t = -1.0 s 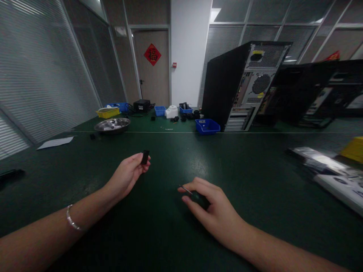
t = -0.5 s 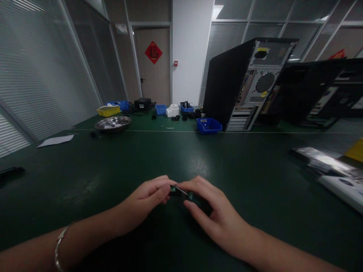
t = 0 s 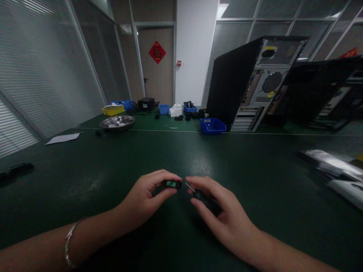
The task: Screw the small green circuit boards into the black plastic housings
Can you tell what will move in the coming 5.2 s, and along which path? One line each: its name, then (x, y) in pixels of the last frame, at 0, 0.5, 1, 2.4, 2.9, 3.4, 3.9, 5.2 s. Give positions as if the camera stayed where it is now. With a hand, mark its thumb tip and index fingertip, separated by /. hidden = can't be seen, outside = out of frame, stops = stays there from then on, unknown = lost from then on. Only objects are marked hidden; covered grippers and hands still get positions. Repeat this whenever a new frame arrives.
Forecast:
green-handled screwdriver: (200, 196) (196, 199) (197, 201) (200, 195) (196, 203) (196, 202) (197, 199) (201, 193)
black plastic housing: (173, 184) (173, 186) (173, 189) (176, 184) (175, 181) (178, 186) (174, 187) (179, 217)
small green circuit board: (172, 184) (172, 186) (173, 187) (171, 184) (173, 183) (175, 186) (173, 186) (181, 217)
left hand: (175, 190)/(182, 182) (174, 189)/(184, 184) (177, 193)/(185, 189) (178, 192)/(183, 181) (179, 190)/(179, 172) (181, 199)/(190, 178) (176, 191)/(185, 185) (185, 233)/(197, 217)
right hand: (196, 201)/(185, 183) (193, 204)/(179, 191) (193, 205)/(179, 192) (195, 201)/(184, 185) (193, 210)/(178, 193) (192, 209)/(180, 193) (193, 204)/(181, 193) (196, 196)/(187, 187)

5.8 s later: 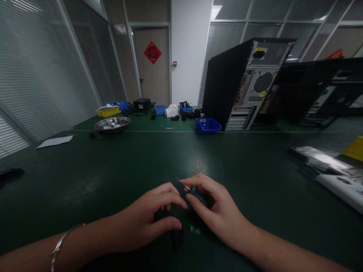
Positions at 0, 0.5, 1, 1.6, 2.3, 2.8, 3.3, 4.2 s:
green-handled screwdriver: (195, 193) (193, 196) (192, 209) (189, 217) (193, 209) (194, 214) (193, 210) (195, 197)
black plastic housing: (177, 237) (175, 209) (169, 179) (167, 178) (166, 175) (168, 181) (169, 180) (179, 199)
small green circuit board: (195, 230) (195, 230) (195, 230) (195, 230) (195, 230) (193, 224) (190, 219) (184, 200)
left hand: (181, 227)/(191, 213) (176, 225)/(185, 204) (170, 192)/(173, 171) (169, 190)/(172, 170) (168, 186)/(172, 169) (170, 195)/(175, 173) (171, 192)/(175, 173) (184, 221)/(188, 192)
right hand: (189, 195)/(180, 186) (189, 201)/(186, 198) (192, 225)/(182, 213) (193, 230)/(180, 222) (197, 215)/(183, 215) (197, 233)/(185, 219) (196, 225)/(185, 211) (185, 209)/(187, 197)

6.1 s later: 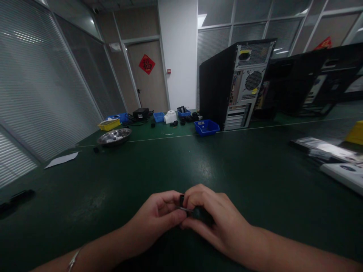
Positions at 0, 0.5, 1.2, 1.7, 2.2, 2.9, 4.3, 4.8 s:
green-handled screwdriver: (197, 213) (202, 201) (201, 200) (202, 196) (195, 209) (201, 204) (199, 203) (205, 198)
black plastic housing: (182, 201) (124, 158) (127, 155) (173, 188) (179, 199) (180, 202) (178, 199) (115, 158)
left hand: (192, 216)/(196, 209) (127, 152)/(132, 152) (128, 153)/(131, 153) (175, 183)/(176, 184) (189, 208)/(184, 206) (189, 213)/(186, 201) (183, 197)/(189, 193) (118, 150)/(120, 148)
right hand: (185, 224)/(187, 215) (192, 207)/(192, 202) (192, 207)/(193, 203) (191, 205)/(189, 198) (186, 221)/(182, 210) (187, 219)/(186, 207) (185, 215)/(181, 200) (191, 202)/(184, 187)

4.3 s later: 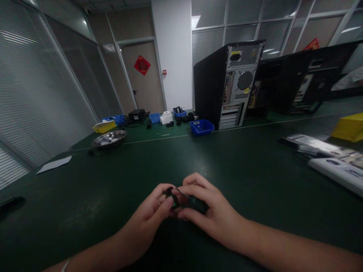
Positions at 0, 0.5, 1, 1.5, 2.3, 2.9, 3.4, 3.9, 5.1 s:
green-handled screwdriver: (193, 202) (198, 196) (195, 186) (189, 197) (188, 202) (186, 204) (184, 202) (184, 207) (189, 193)
black plastic housing: (172, 199) (109, 160) (158, 177) (165, 193) (167, 200) (163, 193) (162, 191) (161, 189) (167, 188)
left hand: (176, 196)/(183, 192) (112, 152)/(114, 151) (159, 177)/(164, 175) (169, 197)/(176, 192) (173, 205)/(178, 202) (171, 204)/(170, 191) (167, 194)/(166, 186) (166, 194)/(165, 184) (167, 192)/(167, 183)
right hand: (179, 214)/(175, 200) (185, 201)/(178, 187) (190, 190)/(182, 182) (185, 205)/(170, 197) (183, 206)/(169, 200) (183, 211)/(167, 201) (184, 211)/(166, 194) (184, 216)/(165, 191) (186, 197)/(173, 189)

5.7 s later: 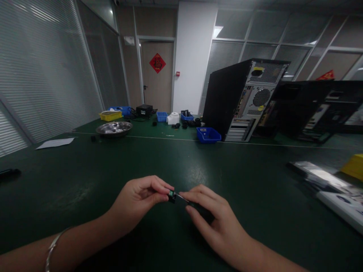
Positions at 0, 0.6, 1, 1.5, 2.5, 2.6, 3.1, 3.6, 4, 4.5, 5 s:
green-handled screwdriver: (194, 205) (195, 204) (194, 195) (197, 194) (190, 222) (201, 205) (195, 212) (194, 217) (198, 208) (198, 205) (193, 196)
black plastic housing: (172, 197) (175, 195) (170, 188) (169, 233) (172, 206) (175, 203) (176, 213) (180, 201) (136, 151) (132, 152) (168, 193)
small green circuit board: (171, 194) (174, 194) (170, 185) (172, 197) (178, 225) (184, 207) (180, 211) hidden hidden hidden (167, 192)
left hand: (169, 197)/(169, 197) (170, 197)/(175, 193) (167, 188)/(172, 188) (173, 225)/(185, 235) (174, 222)/(181, 204) (177, 221)/(182, 199) (182, 236)/(183, 207) (186, 213)/(188, 203) (138, 151)/(142, 150) (135, 151)/(139, 150) (170, 197)/(176, 194)
right hand: (189, 209)/(176, 198) (190, 208)/(177, 197) (193, 200)/(179, 188) (191, 196)/(181, 187) (181, 239)/(177, 222) (183, 222)/(183, 207) (182, 222)/(180, 208) (181, 223)/(176, 210) (189, 213)/(181, 189) (190, 209)/(181, 197) (191, 203)/(179, 188)

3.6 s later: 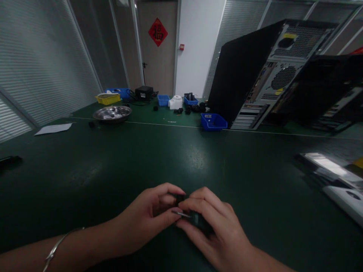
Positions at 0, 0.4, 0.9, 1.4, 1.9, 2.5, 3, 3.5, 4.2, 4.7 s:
green-handled screwdriver: (195, 218) (200, 209) (200, 205) (195, 195) (196, 206) (197, 207) (197, 208) (197, 208) (193, 207) (194, 203)
black plastic housing: (180, 199) (133, 143) (130, 142) (168, 189) (169, 192) (170, 194) (169, 194) (169, 194) (172, 193) (171, 182)
left hand: (187, 215)/(189, 202) (136, 142)/(140, 141) (132, 141)/(137, 141) (170, 194)/(177, 190) (171, 197)/(179, 189) (171, 199)/(179, 192) (171, 199)/(180, 194) (173, 201)/(180, 195) (172, 193)/(179, 189) (173, 192)/(179, 176)
right hand: (181, 223)/(177, 210) (190, 212)/(182, 189) (191, 208)/(181, 197) (192, 201)/(180, 187) (191, 206)/(174, 193) (190, 208)/(174, 194) (191, 209)/(174, 194) (190, 208)/(173, 195) (190, 214)/(174, 196) (191, 210)/(177, 193)

